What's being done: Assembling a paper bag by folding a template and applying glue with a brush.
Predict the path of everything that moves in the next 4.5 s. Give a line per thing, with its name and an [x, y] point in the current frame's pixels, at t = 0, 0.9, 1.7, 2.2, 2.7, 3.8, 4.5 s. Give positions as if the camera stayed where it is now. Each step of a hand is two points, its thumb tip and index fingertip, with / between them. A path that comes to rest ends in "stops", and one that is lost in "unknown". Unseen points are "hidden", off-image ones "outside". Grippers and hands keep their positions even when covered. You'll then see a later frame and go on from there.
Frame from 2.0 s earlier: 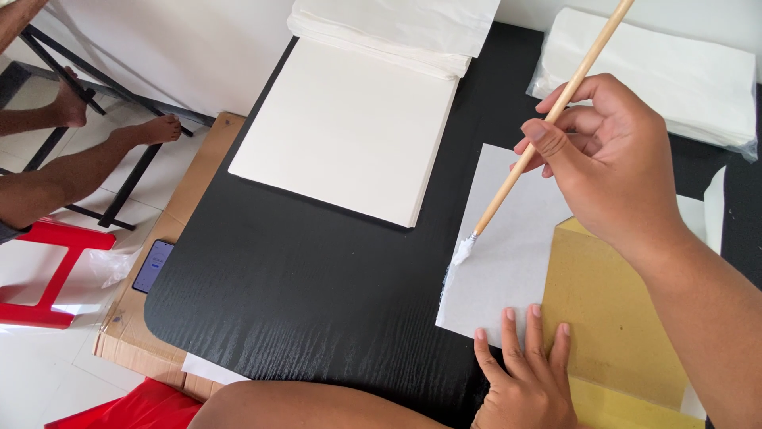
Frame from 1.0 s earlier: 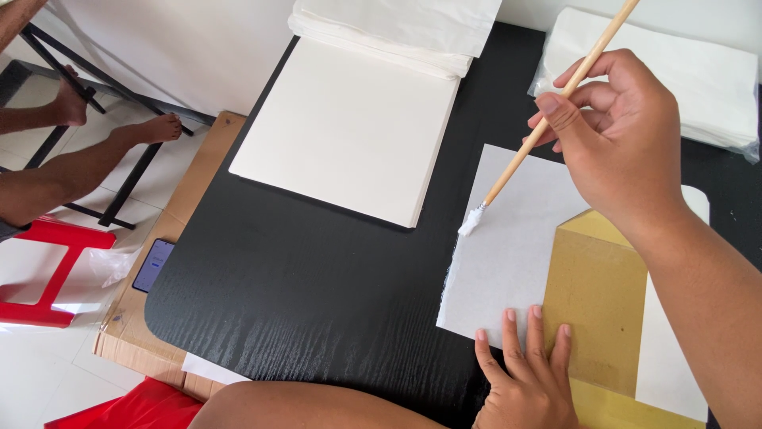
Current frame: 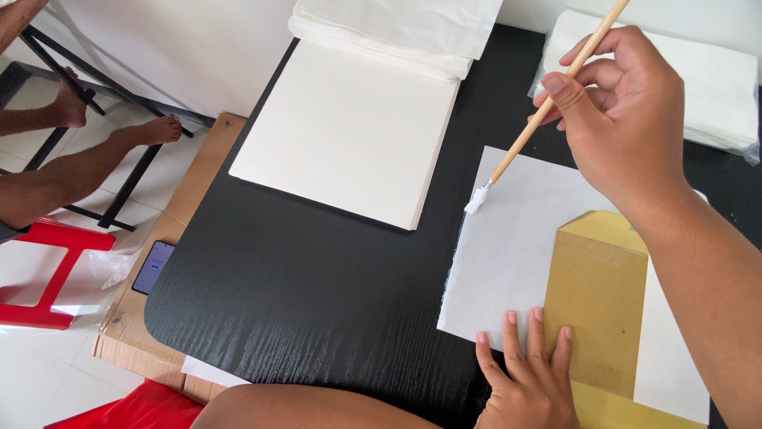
wooden glue brush: [566, 77] [560, 77] [568, 68] [577, 55] [606, 38] [581, 55] [596, 39]
right hand: [548, 72]/[567, 69] [539, 62]/[574, 66] [551, 55]/[586, 56] [555, 44]/[595, 46] [590, 11]/[638, 9] [568, 37]/[583, 40] [576, 30]/[589, 36]

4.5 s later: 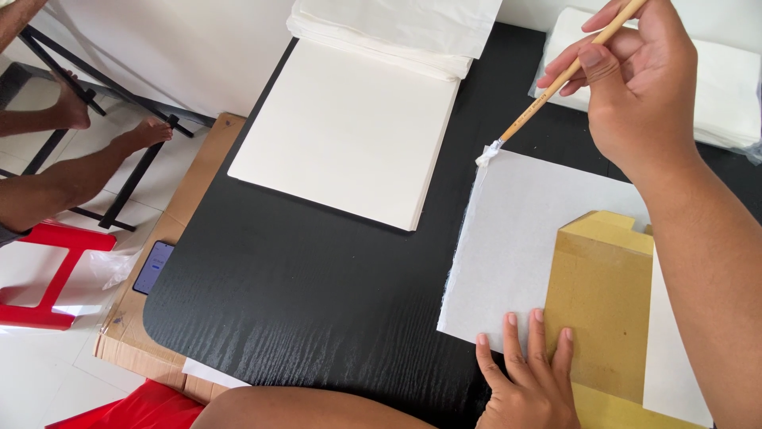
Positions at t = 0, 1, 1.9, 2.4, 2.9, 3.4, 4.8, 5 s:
wooden glue brush: [601, 38] [606, 36] [592, 30] [597, 33] [603, 42] [614, 56] [614, 73] [596, 70]
right hand: [581, 28]/[594, 35] [602, 13]/[622, 18] [585, 7]/[611, 9] [583, 13]/[619, 15] [602, 11]/[630, 14] [626, 27]/[641, 27] [636, 36]/[658, 42] [609, 39]/[637, 45]

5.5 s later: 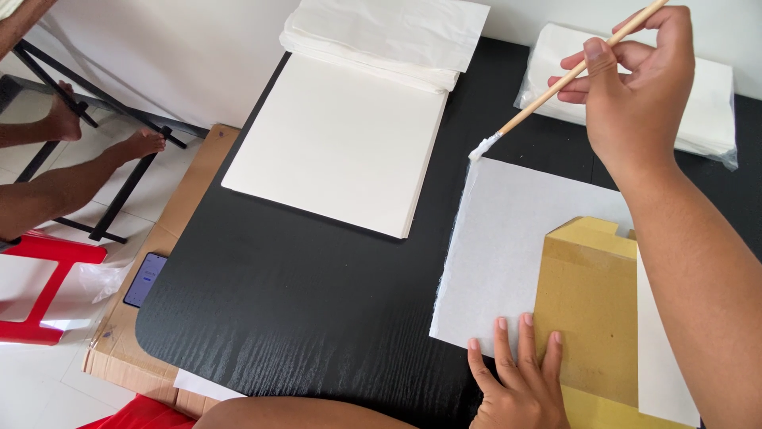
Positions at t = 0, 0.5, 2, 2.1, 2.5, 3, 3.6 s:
wooden glue brush: [583, 63] [582, 64] outside outside outside outside outside
left hand: [538, 355]/[555, 327] [538, 359]/[555, 326] [574, 428]/[544, 325] [572, 425]/[544, 324] [570, 424]/[541, 325] [572, 427]/[544, 323] [578, 428]/[547, 325]
right hand: [592, 36]/[625, 39] [590, 37]/[619, 40] outside outside outside outside [663, 410]/[713, 365]

